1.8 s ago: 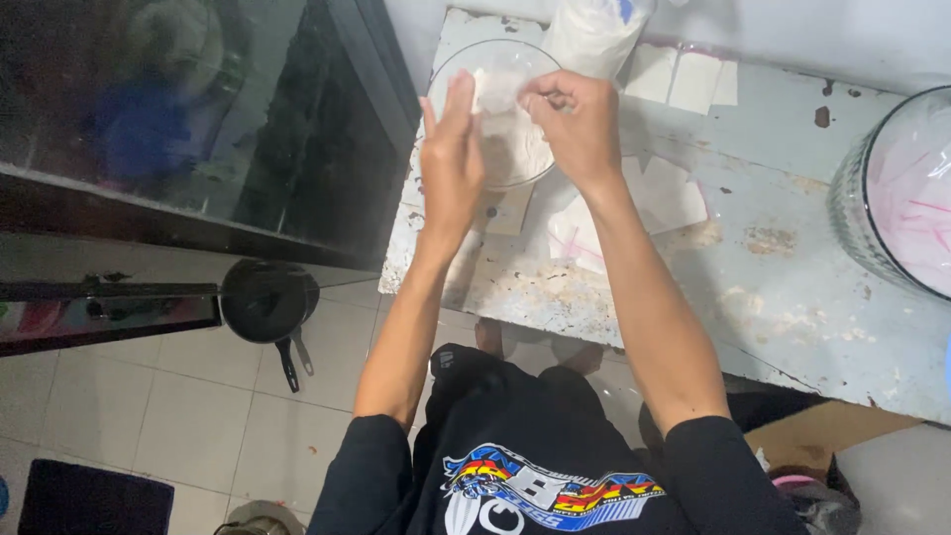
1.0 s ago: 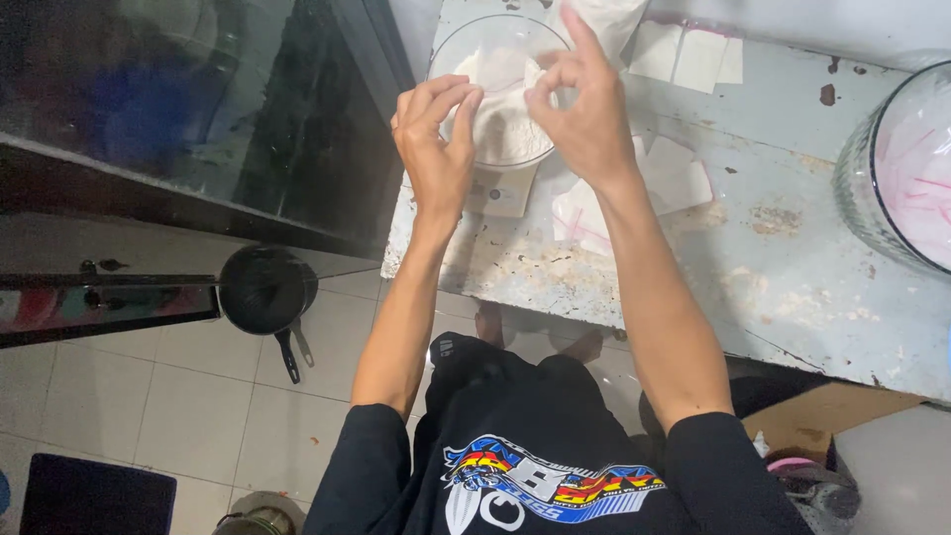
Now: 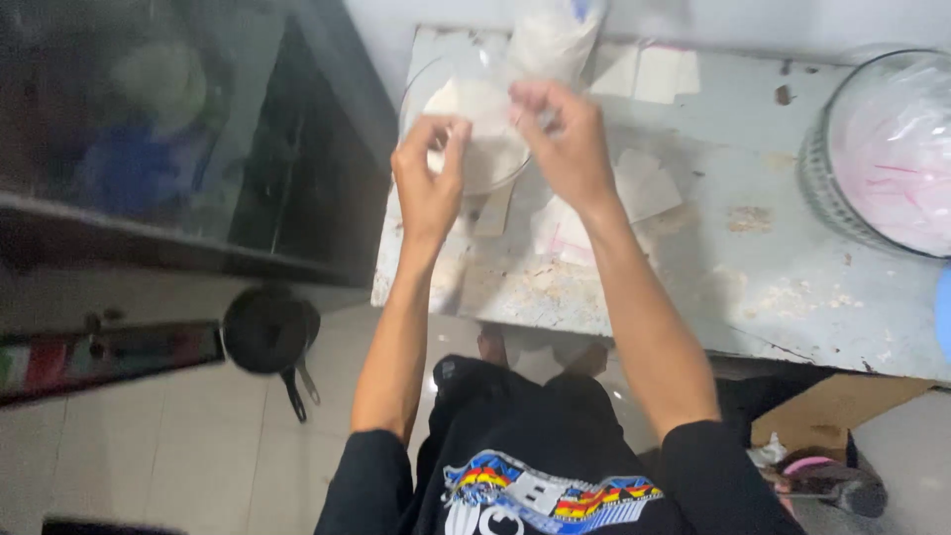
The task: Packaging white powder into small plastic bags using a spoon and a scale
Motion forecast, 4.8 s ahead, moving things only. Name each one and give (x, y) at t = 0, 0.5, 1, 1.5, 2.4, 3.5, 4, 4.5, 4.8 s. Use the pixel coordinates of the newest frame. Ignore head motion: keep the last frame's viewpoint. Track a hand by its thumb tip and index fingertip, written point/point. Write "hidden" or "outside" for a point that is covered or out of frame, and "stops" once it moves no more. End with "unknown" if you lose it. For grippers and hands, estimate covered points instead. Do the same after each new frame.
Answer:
small clear zip bag: (483, 97) (752, 138) outside outside (945, 110) hidden hidden hidden hidden
small clear zip bag: hidden hidden hidden hidden hidden (579, 224) (627, 192) (624, 170) (611, 173)
left hand: (461, 122)/(465, 137) (711, 168)/(710, 167) outside outside (669, 163)/(667, 171) (570, 237)/(562, 212) (608, 180)/(593, 175) (622, 175)/(604, 179) (603, 184)/(588, 176)
right hand: (513, 110)/(508, 93) (753, 173)/(751, 174) outside outside (947, 143)/(938, 139) (586, 238)/(594, 208) (636, 185)/(634, 179) (666, 172)/(652, 168) (639, 186)/(638, 186)

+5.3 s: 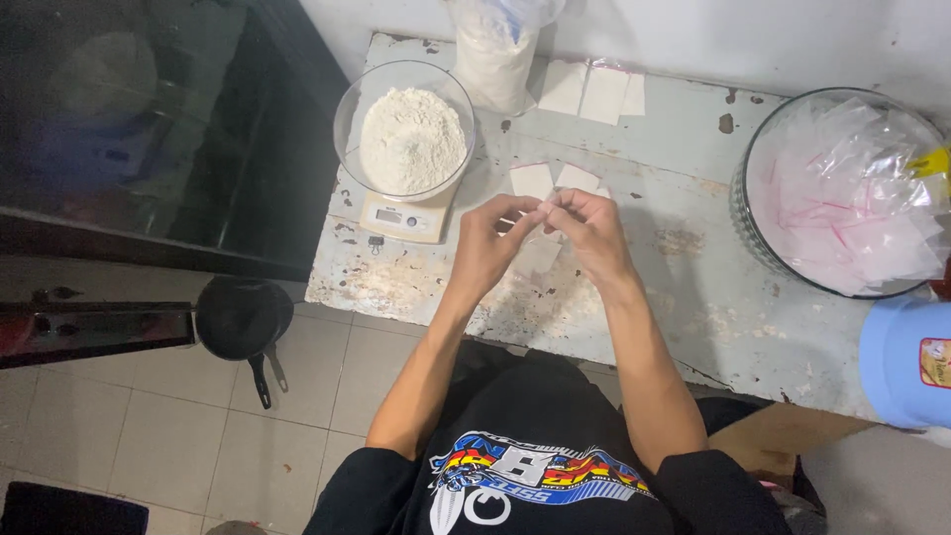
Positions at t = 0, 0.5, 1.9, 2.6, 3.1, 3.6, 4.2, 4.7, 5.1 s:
small clear zip bag: (535, 227) (522, 226) (527, 230) (475, 205) (434, 198) (428, 190) (379, 154) (346, 124) (329, 114)
left hand: (547, 214)/(541, 202) (527, 206)/(525, 199) (516, 218)/(511, 219) (505, 231)/(475, 174) (465, 214)/(434, 166) (451, 204)/(437, 161) (385, 175)/(363, 126) (281, 108)/(322, 78) (247, 87)/(314, 75)
right hand: (540, 206)/(541, 207) (525, 194)/(527, 203) (532, 212)/(533, 212) (489, 200)/(495, 186) (447, 188)/(456, 172) (455, 184)/(434, 180) (408, 160)/(403, 142) (372, 132)/(367, 112) (374, 127)/(366, 122)

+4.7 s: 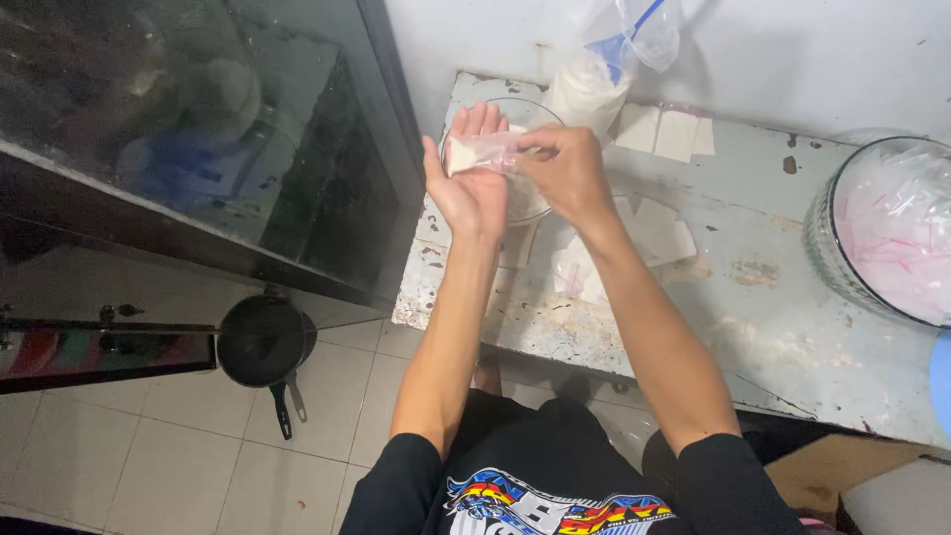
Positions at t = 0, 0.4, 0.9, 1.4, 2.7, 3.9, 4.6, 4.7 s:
small clear zip bag: (484, 152) (475, 142) (489, 133) (497, 135) (501, 132) (505, 148) stops
left hand: (428, 135)/(464, 109) (404, 114)/(463, 107) (442, 93)/(515, 106) (464, 92)/(527, 107) (491, 162)/(467, 115) (488, 156)/(491, 151) stops
right hand: (509, 159)/(507, 141) (519, 154)/(510, 150) (519, 154)/(511, 149) (514, 153)/(521, 166) (516, 152)/(518, 141) (527, 161)/(523, 154) (526, 160)/(526, 142) (529, 159)/(528, 144)

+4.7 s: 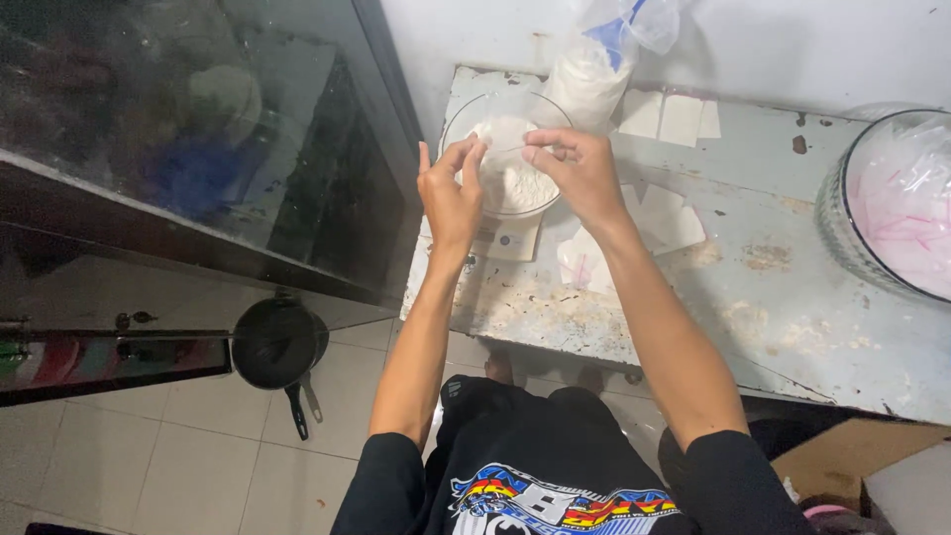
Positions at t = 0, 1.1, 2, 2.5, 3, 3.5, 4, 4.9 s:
small clear zip bag: (502, 137) (664, 199) outside hidden hidden hidden hidden hidden
small clear zip bag: hidden hidden hidden (617, 254) (658, 262) (656, 220) (627, 254) (638, 259)
left hand: (482, 148)/(487, 145) (649, 172)/(642, 166) (673, 237)/(669, 231) (638, 275)/(627, 267) (669, 252)/(650, 237) (643, 221)/(624, 217) (632, 240)/(594, 218) (644, 242)/(635, 239)
right hand: (526, 151)/(525, 136) (686, 217)/(681, 210) outside outside outside (683, 246)/(676, 242) (641, 233)/(642, 239) (644, 233)/(640, 241)

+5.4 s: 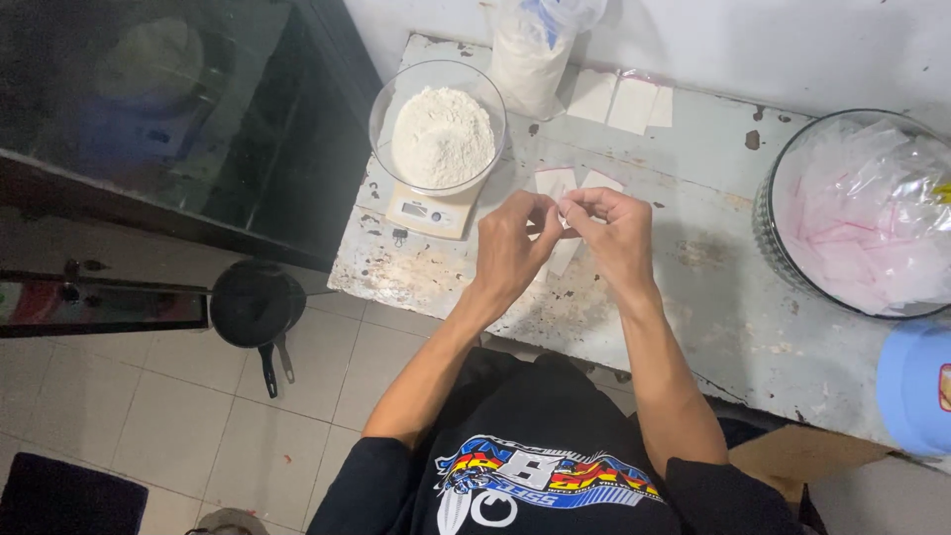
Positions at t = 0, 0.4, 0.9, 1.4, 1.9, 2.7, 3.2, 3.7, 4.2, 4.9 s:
small clear zip bag: (562, 235) (555, 219) (494, 173) (420, 132) (378, 102) (381, 100) (399, 94) (413, 77) (421, 86) (419, 100)
left hand: (556, 210)/(552, 213) (539, 203)/(535, 200) (491, 178)/(488, 183) (424, 147)/(421, 151) (352, 75)/(371, 71) (266, 34)/(346, 34) (324, 10)/(399, 32) (381, 63)/(391, 61) (383, 89)/(387, 66) (404, 115)/(408, 107)
right hand: (563, 206)/(565, 202) (574, 193)/(576, 191) (507, 168)/(498, 167) (428, 119)/(413, 111) (391, 103)/(380, 109) (435, 99)/(424, 86) (440, 103)/(423, 105) (440, 92)/(434, 86) (451, 95)/(451, 86) (443, 97)/(442, 88)

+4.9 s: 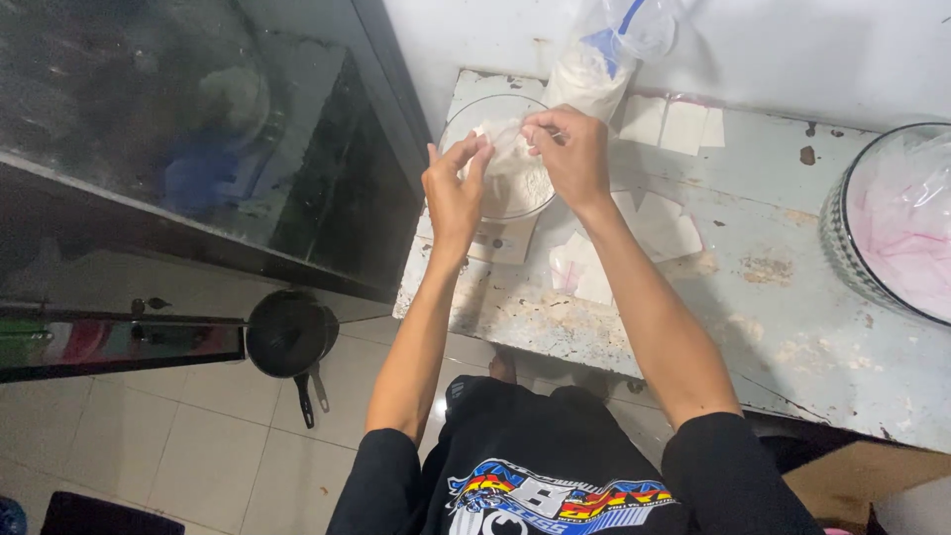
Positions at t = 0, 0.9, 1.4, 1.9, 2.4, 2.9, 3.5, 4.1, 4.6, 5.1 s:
small clear zip bag: (504, 134) (494, 122) (488, 124) (494, 121) (591, 142) (914, 250) hidden hidden hidden hidden
small clear zip bag: hidden hidden hidden hidden hidden hidden (599, 252) (647, 209) (614, 209) (637, 264)
left hand: (492, 148)/(493, 141) (473, 139)/(476, 138) (473, 145)/(473, 142) (487, 146)/(479, 143) (582, 164)/(574, 163) (623, 258)/(621, 241) (638, 247)/(629, 239) (637, 202)/(612, 205) (603, 201)/(588, 208) (652, 233)/(640, 226)
right hand: (525, 130)/(524, 122) (517, 149)/(517, 85) (505, 136)/(504, 133) (514, 133)/(514, 136) (604, 160)/(602, 160) outside outside (658, 236)/(654, 221) (626, 234)/(628, 227) (632, 236)/(633, 237)

